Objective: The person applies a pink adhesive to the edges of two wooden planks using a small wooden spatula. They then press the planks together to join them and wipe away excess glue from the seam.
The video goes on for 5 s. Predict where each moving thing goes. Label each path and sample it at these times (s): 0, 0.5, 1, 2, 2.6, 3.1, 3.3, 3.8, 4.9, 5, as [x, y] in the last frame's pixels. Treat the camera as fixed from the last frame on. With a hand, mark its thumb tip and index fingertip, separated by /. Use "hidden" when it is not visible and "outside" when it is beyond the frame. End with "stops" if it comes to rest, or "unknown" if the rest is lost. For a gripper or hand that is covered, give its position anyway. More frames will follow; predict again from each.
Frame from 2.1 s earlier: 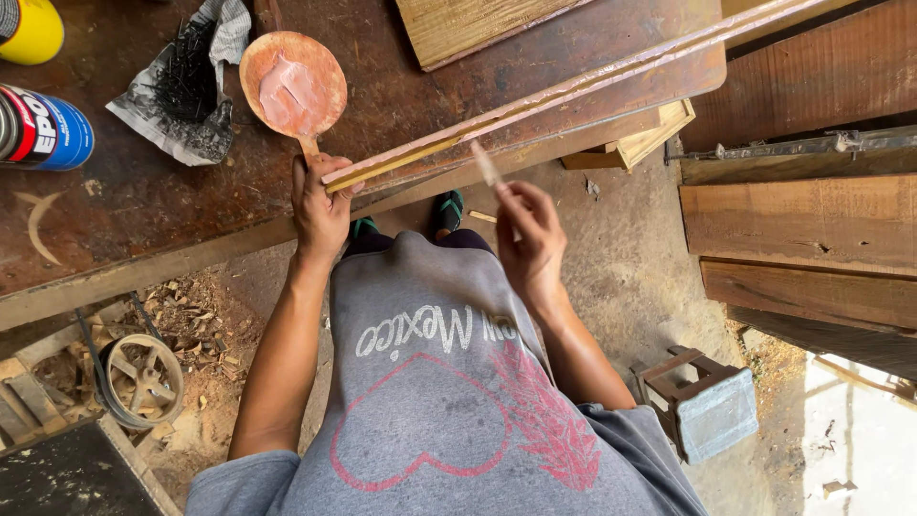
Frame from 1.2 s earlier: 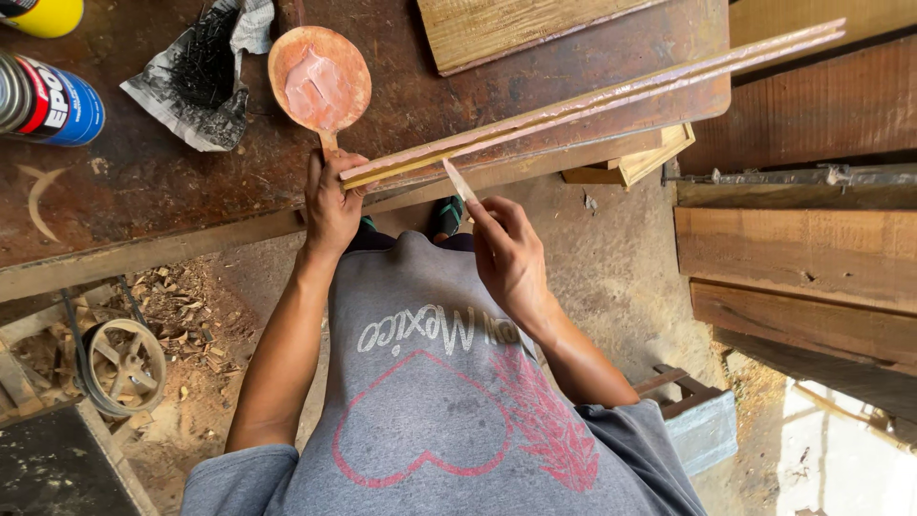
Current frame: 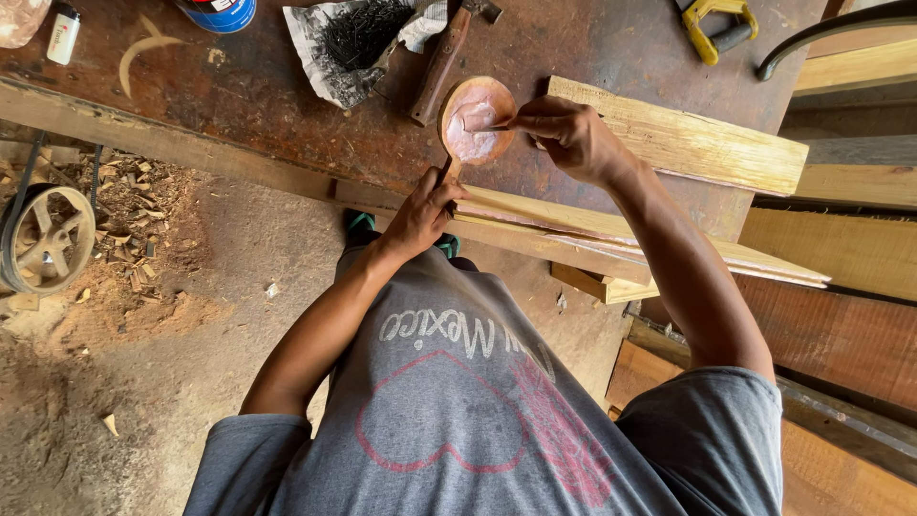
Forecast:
thin spreading knife: [504, 128] [494, 121] [549, 127] [600, 256] [538, 253] [543, 232] [522, 249] [516, 235] [492, 110] [490, 109]
wide wooden plank: [630, 238] [638, 237] [653, 238] [602, 227] [615, 229] [608, 225] [613, 224] [614, 222] [622, 231] [624, 231]
left hand: [446, 207]/[463, 191] [446, 204]/[466, 189] [450, 201]/[472, 188] [484, 211]/[481, 192] [481, 207]/[477, 185] [479, 207]/[476, 183] [480, 205]/[477, 183] [478, 203]/[477, 182] [450, 198]/[462, 183] [450, 199]/[462, 183]
right hand: [535, 126]/[511, 129] [525, 127]/[505, 126] [584, 144]/[575, 134] [583, 293]/[594, 274] [529, 280]/[540, 263] [524, 271]/[535, 255] [517, 275]/[525, 257] [500, 269]/[510, 250] [525, 130]/[506, 116] [519, 123]/[503, 116]

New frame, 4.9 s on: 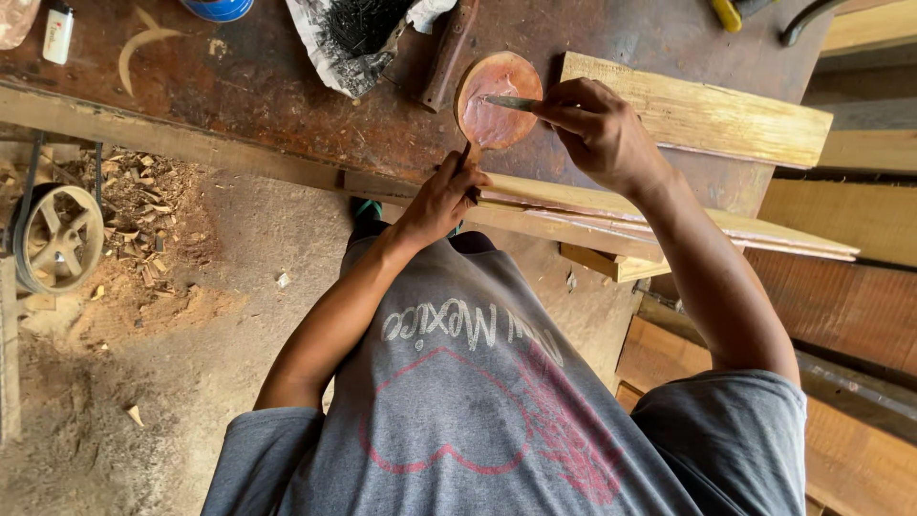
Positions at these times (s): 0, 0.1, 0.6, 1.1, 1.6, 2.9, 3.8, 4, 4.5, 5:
thin spreading knife: [519, 103] [516, 103] [563, 150] [527, 233] [533, 228] [511, 216] [529, 240] [575, 263] [515, 167] [702, 301]
wide wooden plank: [652, 221] [654, 221] [680, 214] [694, 219] [688, 224] [688, 222] [695, 223] [699, 221] [669, 223] [674, 222]
left hand: [471, 193]/[485, 178] [471, 194]/[485, 178] [481, 195]/[490, 180] [492, 198]/[500, 179] stops
right hand: [553, 123]/[535, 109] [547, 115]/[530, 110] [613, 173]/[599, 160] [536, 274]/[542, 255] [541, 268]/[546, 250] [514, 262]/[520, 241] [533, 287]/[540, 273] [582, 300]/[596, 285] [529, 184]/[536, 172] [697, 286]/[682, 272]

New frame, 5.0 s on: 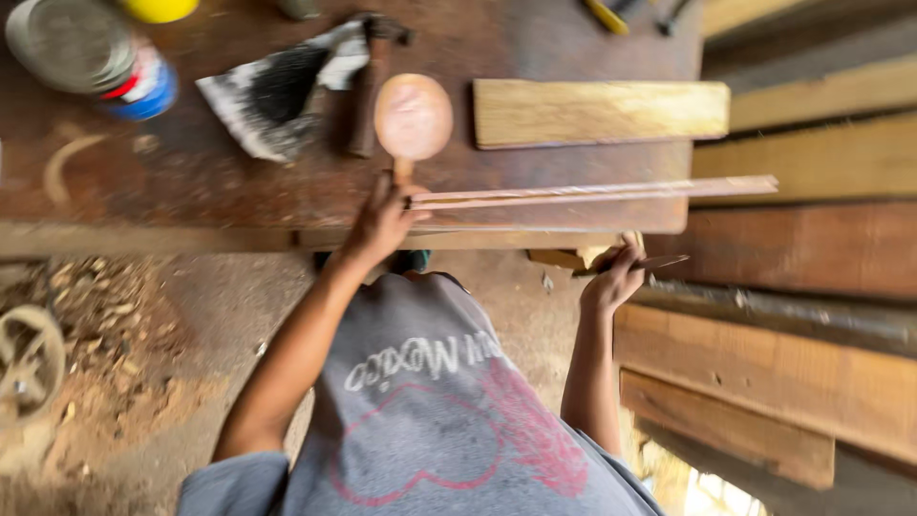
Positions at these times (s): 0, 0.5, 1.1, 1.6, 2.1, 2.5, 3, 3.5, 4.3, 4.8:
small orange scoop of pink adhesive: [413, 118] [350, 117] [157, 195] [166, 128] stops
thin spreading knife: [648, 262] [765, 202] [753, 190] [738, 202] [515, 271] [244, 215] [258, 150] stops
wide wooden plank: [590, 193] [588, 197] [579, 189] [571, 197] [575, 173] [537, 169] [555, 163] [578, 217] [563, 205] [549, 212]
left hand: [427, 209]/[420, 187] [405, 213]/[393, 192] [212, 233]/[194, 254] [360, 250]/[330, 183] [384, 190]/[377, 168] [392, 179]/[387, 157] [389, 191]/[385, 178] [417, 227]/[442, 212] [426, 220]/[454, 217] [427, 229]/[458, 223]
right hand: [634, 249]/[619, 239] [762, 169]/[746, 160] [776, 175]/[759, 134] [760, 188]/[734, 160] [511, 289]/[519, 269] [270, 232]/[262, 216] [308, 270]/[302, 249] [614, 333]/[610, 324] [720, 291]/[725, 285] [689, 163]/[702, 145]

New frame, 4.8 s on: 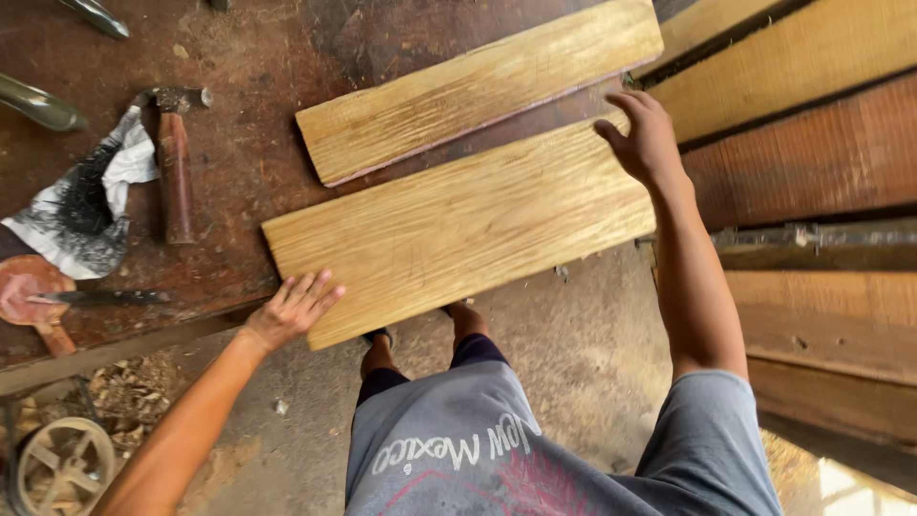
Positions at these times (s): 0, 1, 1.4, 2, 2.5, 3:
wide wooden plank: [466, 226] [476, 238] [488, 205] [475, 169] [510, 178] [482, 186]
narrow wooden plank: [480, 89] [546, 77] [777, 107] outside [819, 320] [782, 348]
left hand: [313, 298]/[341, 283] [318, 303]/[348, 287] [326, 273]/[355, 253] [300, 203]/[344, 193] [517, 122]/[523, 113] [642, 131]/[656, 77]
right hand: [599, 125]/[611, 96] [554, 85]/[563, 59] [831, 141]/[896, 128] [887, 389]/outside [795, 357]/[821, 378] [759, 394]/[781, 411]

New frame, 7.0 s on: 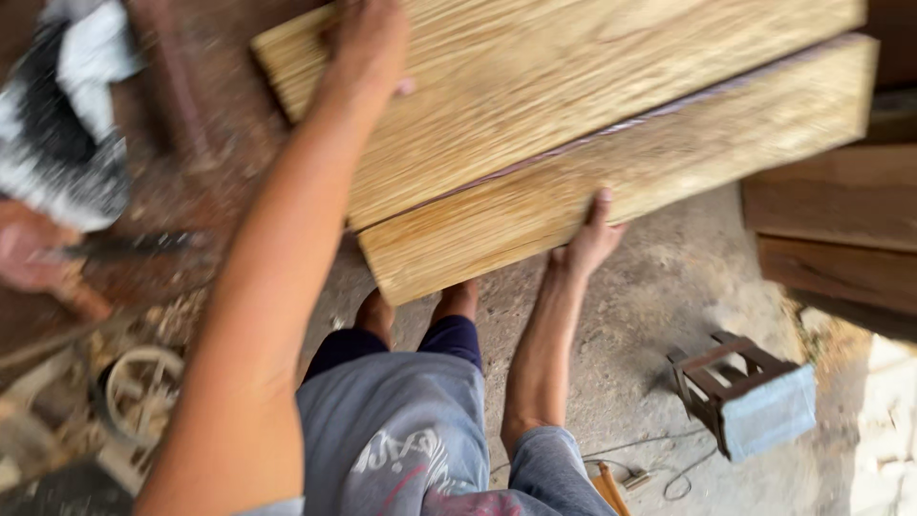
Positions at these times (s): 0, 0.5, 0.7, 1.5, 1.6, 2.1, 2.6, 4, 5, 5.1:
wide wooden plank: [552, 79] [561, 86] [556, 87] [563, 78] [574, 63] [596, 19] [574, 11] [556, 0] [486, 8] [491, 8]
narrow wooden plank: [616, 175] [624, 174] [620, 171] [620, 173] [623, 170] [645, 152] [651, 130] [595, 139] [556, 131] [558, 133]
left hand: [398, 86]/outside outside [412, 9]/outside outside [418, 84]/outside [454, 37]/outside [452, 11]/outside outside outside outside
right hand: [605, 190]/[631, 191] [622, 194]/[635, 185] [621, 191]/[636, 184] [621, 192]/[636, 182] [627, 194]/[637, 178] [639, 187]/[645, 167] [645, 166]/[630, 157] [722, 156]/[705, 151] [772, 74]/[776, 59] [771, 71]/[773, 52]

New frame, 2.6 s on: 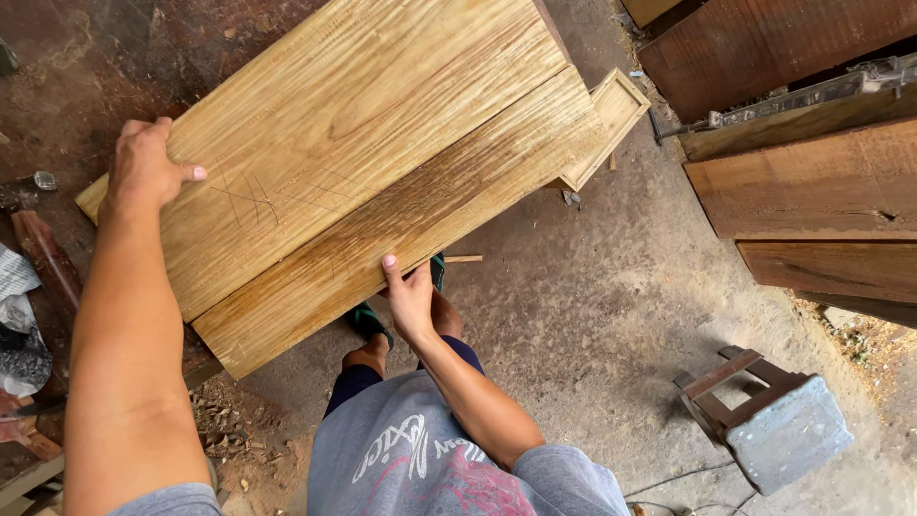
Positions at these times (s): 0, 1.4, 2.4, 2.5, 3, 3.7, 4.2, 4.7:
wide wooden plank: [332, 140] [316, 136] [247, 162] [251, 161] [260, 157] [271, 165] [280, 163] [285, 180]
narrow wooden plank: [398, 222] [403, 226] [380, 224] [377, 227] [370, 236] [380, 239] [377, 250] [346, 275]
left hand: [205, 177]/[162, 118] [282, 113]/[224, 64] [246, 116]/[175, 89] [247, 113]/[177, 87] [252, 116]/[185, 91] [264, 122]/[200, 95] [268, 128]/[210, 99] [250, 145]/[190, 122]
right hand: [388, 256]/[401, 244] [492, 221]/[496, 215] [480, 156]/[491, 140] [471, 156]/[477, 138] [463, 166]/[469, 163] [483, 172]/[494, 151] [492, 180]/[522, 149] [512, 198]/[543, 172]

